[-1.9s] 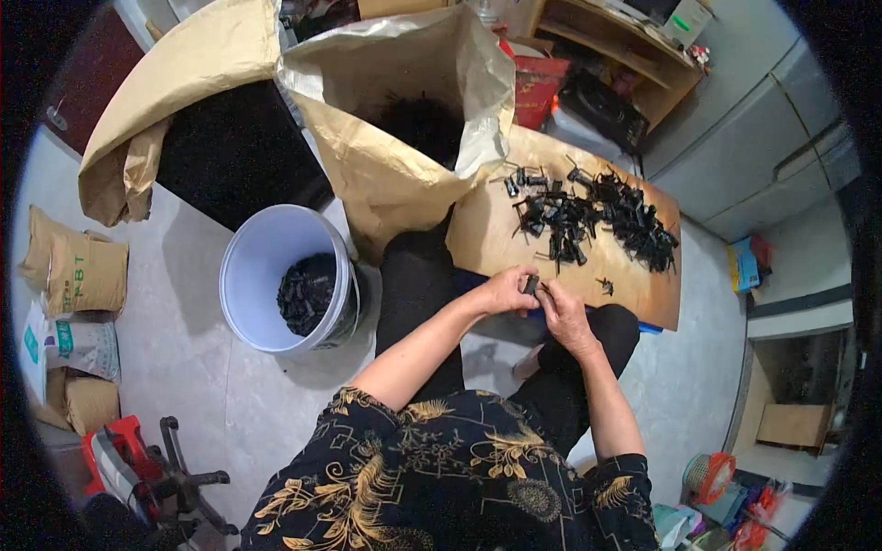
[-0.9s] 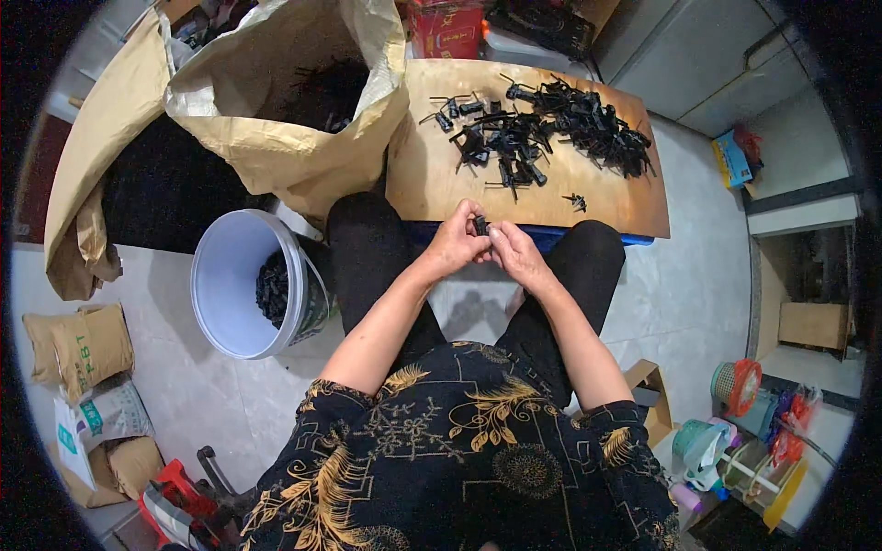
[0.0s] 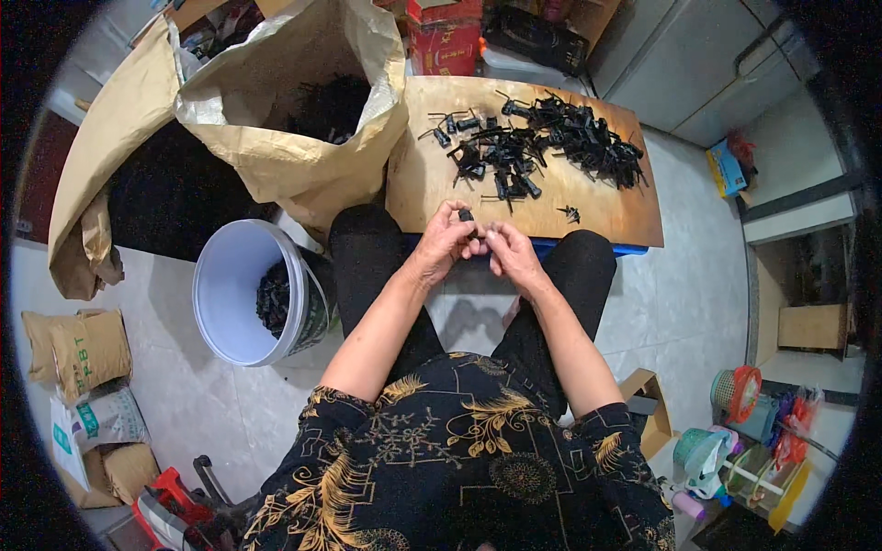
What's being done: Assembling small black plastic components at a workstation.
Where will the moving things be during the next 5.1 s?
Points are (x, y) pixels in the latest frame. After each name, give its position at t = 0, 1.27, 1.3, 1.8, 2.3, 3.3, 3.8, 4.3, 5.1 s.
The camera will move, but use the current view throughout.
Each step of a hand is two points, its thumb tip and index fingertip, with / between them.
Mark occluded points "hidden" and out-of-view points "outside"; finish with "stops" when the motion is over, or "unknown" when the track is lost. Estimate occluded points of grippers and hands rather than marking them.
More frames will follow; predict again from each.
small black plastic component: (467, 220) (483, 238) (483, 238) (483, 226) (478, 226) (456, 250) (452, 252) (451, 251) hidden
small black plastic component: (515, 189) (515, 189) (515, 189) (515, 189) (515, 189) (510, 189) (478, 210) (470, 215) (478, 218)
left hand: (472, 226)/(468, 210) (487, 250)/(494, 229) (486, 249)/(493, 228) (483, 236)/(487, 216) (479, 231)/(482, 209) (469, 214)/(470, 211) (465, 207)/(479, 207) (467, 218)/(464, 207) (481, 230)/(480, 212)
right hand: (489, 232)/(484, 233) (489, 232)/(483, 236) (490, 231)/(484, 237) (489, 229)/(479, 232) (479, 227)/(476, 230) (507, 195)/(504, 201) (481, 237)/(472, 234) (474, 243)/(470, 243) (484, 222)/(474, 215)

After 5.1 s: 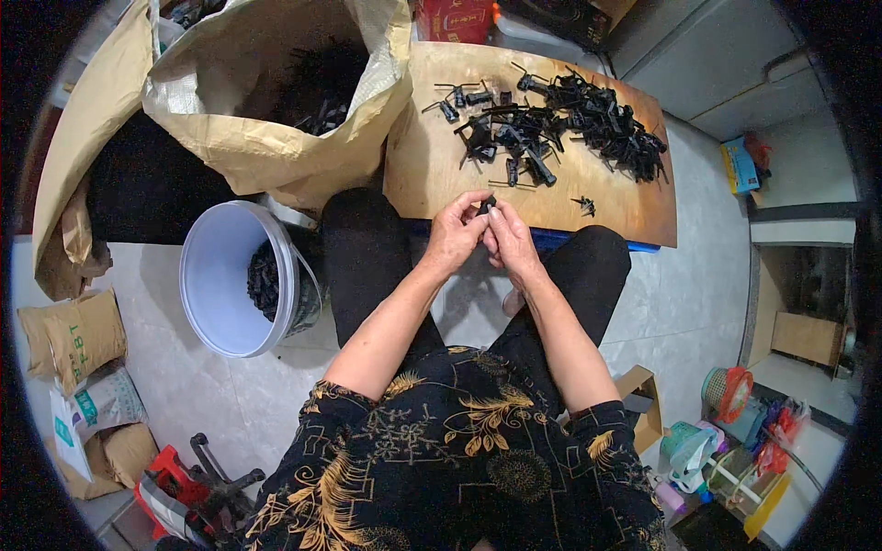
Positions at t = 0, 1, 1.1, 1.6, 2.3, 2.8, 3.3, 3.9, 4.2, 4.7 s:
small black plastic component: (487, 205) (484, 210) (484, 210) (487, 216) (481, 215) (478, 229) (474, 218) (473, 210) (273, 224) hidden
small black plastic component: (513, 172) (513, 172) (513, 172) (513, 172) (513, 172) (513, 172) (513, 172) (513, 172) (513, 172) (474, 188)
left hand: (489, 218)/(489, 197) (486, 221)/(487, 201) (485, 221)/(486, 202) (482, 220)/(488, 202) (476, 217)/(479, 197) (491, 241)/(493, 214) (487, 230)/(483, 211) (475, 221)/(474, 198) (286, 227)/(274, 207) (431, 246)/(405, 189)
right hand: (493, 211)/(482, 200) (490, 213)/(480, 214) (488, 213)/(480, 213) (486, 210)/(481, 213) (497, 212)/(496, 215) (486, 222)/(483, 228) (488, 222)/(481, 232) (480, 213)/(476, 218) (518, 190)/(527, 179) (488, 206)/(487, 207)

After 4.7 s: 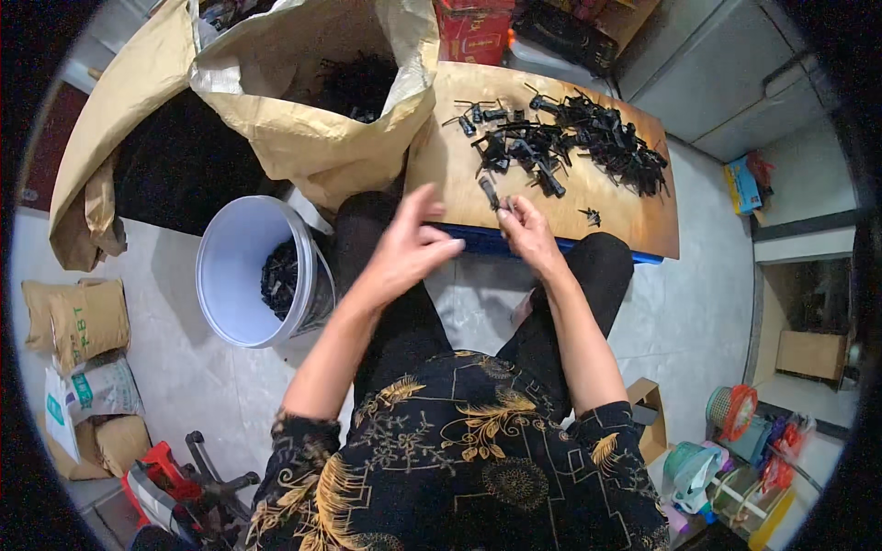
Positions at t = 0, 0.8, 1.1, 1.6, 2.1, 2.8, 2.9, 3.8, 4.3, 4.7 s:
small black plastic component: (489, 193) (482, 222) (489, 237) (506, 244) (499, 242) (463, 222) (463, 222) (443, 223) (494, 224) (498, 221)
left hand: (449, 240)/(426, 189) (495, 229)/(489, 210) (497, 246)/(494, 230) (513, 257)/(509, 240) (503, 255)/(500, 236) (453, 212)/(453, 195) (449, 216)/(452, 196) (439, 229)/(447, 206) (486, 230)/(490, 209) (491, 233)/(496, 213)
right hand: (501, 211)/(500, 213) (506, 239)/(502, 238) (510, 243)/(501, 246) (514, 248)/(510, 258) (506, 246)/(502, 247) (470, 219)/(468, 220) (463, 214)/(465, 213) (431, 209)/(430, 207) (501, 229)/(486, 226) (500, 230)/(487, 228)

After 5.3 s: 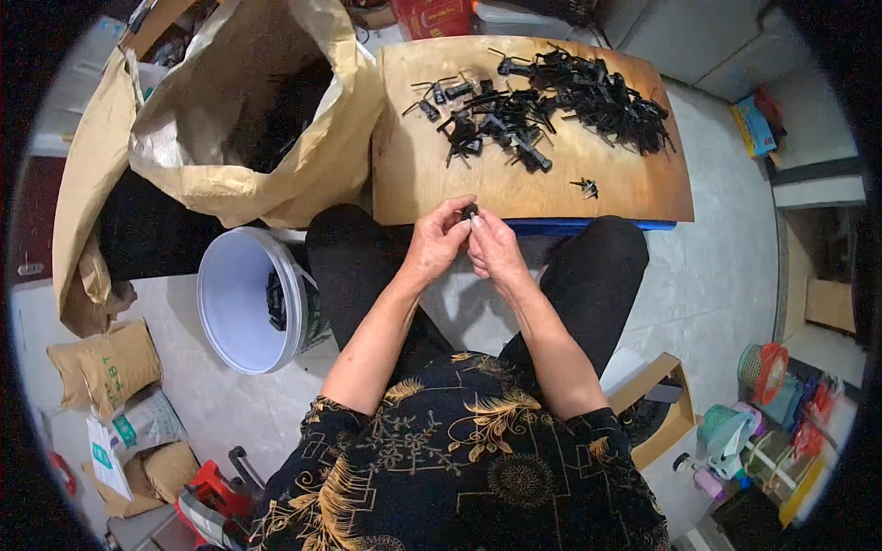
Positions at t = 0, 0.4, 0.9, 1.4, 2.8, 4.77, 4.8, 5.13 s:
small black plastic component: (470, 212) (470, 215) (463, 212) (459, 239) (458, 242) hidden hidden hidden
small black plastic component: (537, 158) (537, 158) (537, 158) (536, 157) (469, 198) (473, 221) (474, 221) (457, 214)
left hand: (470, 224)/(473, 201) (472, 227)/(474, 204) (469, 220)/(467, 194) (461, 217)/(460, 217) (440, 201)/(470, 207) (480, 228)/(472, 208) (480, 229)/(472, 209) (466, 218)/(459, 201)
right hand: (476, 219)/(465, 215) (475, 220)/(466, 220) (488, 206)/(490, 203) (526, 168)/(540, 157) (496, 207)/(497, 215) (484, 225)/(484, 227) stops

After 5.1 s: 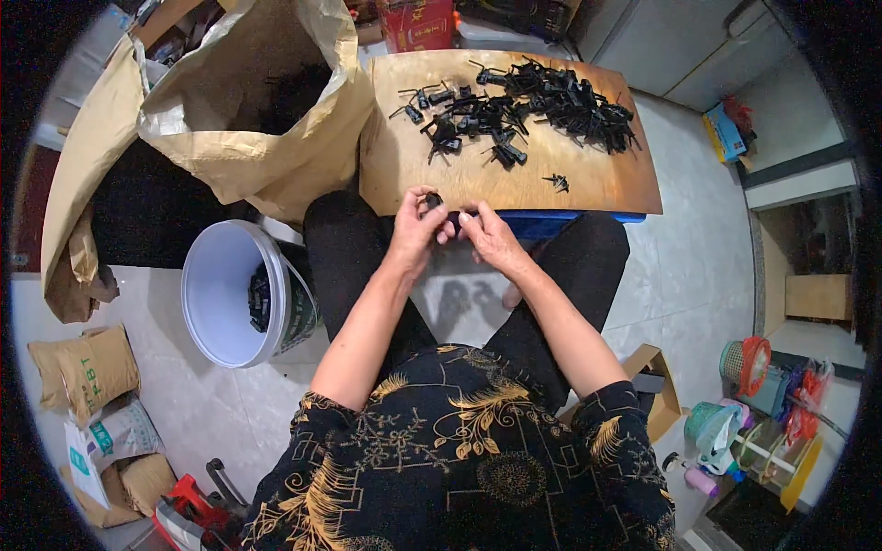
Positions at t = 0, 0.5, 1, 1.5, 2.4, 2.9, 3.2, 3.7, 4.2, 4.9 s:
small black plastic component: hidden (437, 246) hidden hidden hidden (200, 262) hidden hidden hidden hidden
small black plastic component: (437, 205) (459, 218) (461, 225) (459, 206) (451, 198) (201, 253) hidden hidden hidden hidden
small black plastic component: (503, 157) (503, 157) (503, 157) (503, 157) (503, 157) (501, 158) (500, 155) (471, 193) (465, 227) (455, 211)
left hand: (446, 208)/(440, 193) (454, 217)/(464, 201) (465, 231)/(471, 211) (460, 219)/(461, 198) (446, 205)/(446, 184) (211, 263)/(196, 245) (235, 250)/(223, 234) (444, 181)/(467, 188) (454, 207)/(474, 207) (466, 221)/(460, 203)
right hand: (465, 216)/(464, 218) (472, 210)/(466, 211) (468, 214)/(461, 219) (468, 207)/(458, 213) (458, 196)/(451, 197) (502, 169)/(518, 159) (498, 163)/(511, 158) (487, 200)/(481, 185) (482, 227)/(464, 203) (469, 213)/(466, 218)

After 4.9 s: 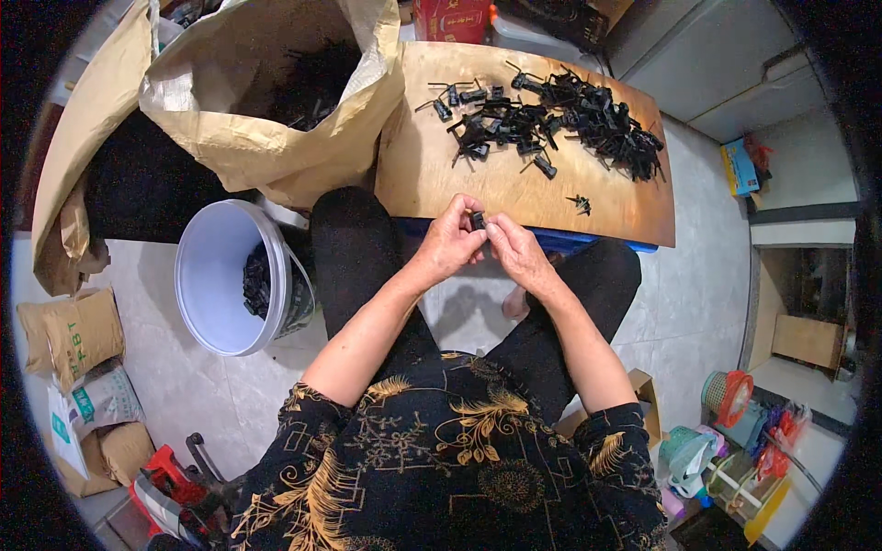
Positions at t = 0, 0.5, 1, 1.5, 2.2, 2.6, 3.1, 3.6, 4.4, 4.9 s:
small black plastic component: (477, 222) (477, 218) (471, 209) (488, 231) (486, 213) (486, 208) (486, 209) (462, 229) (454, 263) (456, 267)
small black plastic component: (544, 165) (544, 165) (544, 165) (544, 165) (544, 165) (544, 165) (544, 165) (547, 168) (493, 234) (494, 241)
left hand: (486, 233)/(482, 213) (482, 228)/(477, 208) (468, 208)/(467, 190) (485, 227)/(496, 209) (482, 222)/(488, 201) (483, 219)/(489, 198) (480, 219)/(485, 199) (465, 204)/(465, 204) (478, 210)/(498, 221) (490, 232)/(499, 228)
right hand: (491, 226)/(486, 230) (487, 222)/(486, 230) (500, 217)/(495, 223) (499, 219)/(490, 218) (498, 214)/(482, 218) (494, 212)/(481, 214) (490, 209)/(482, 213) (546, 177)/(563, 162) (511, 236)/(507, 216) (511, 241)/(503, 221)

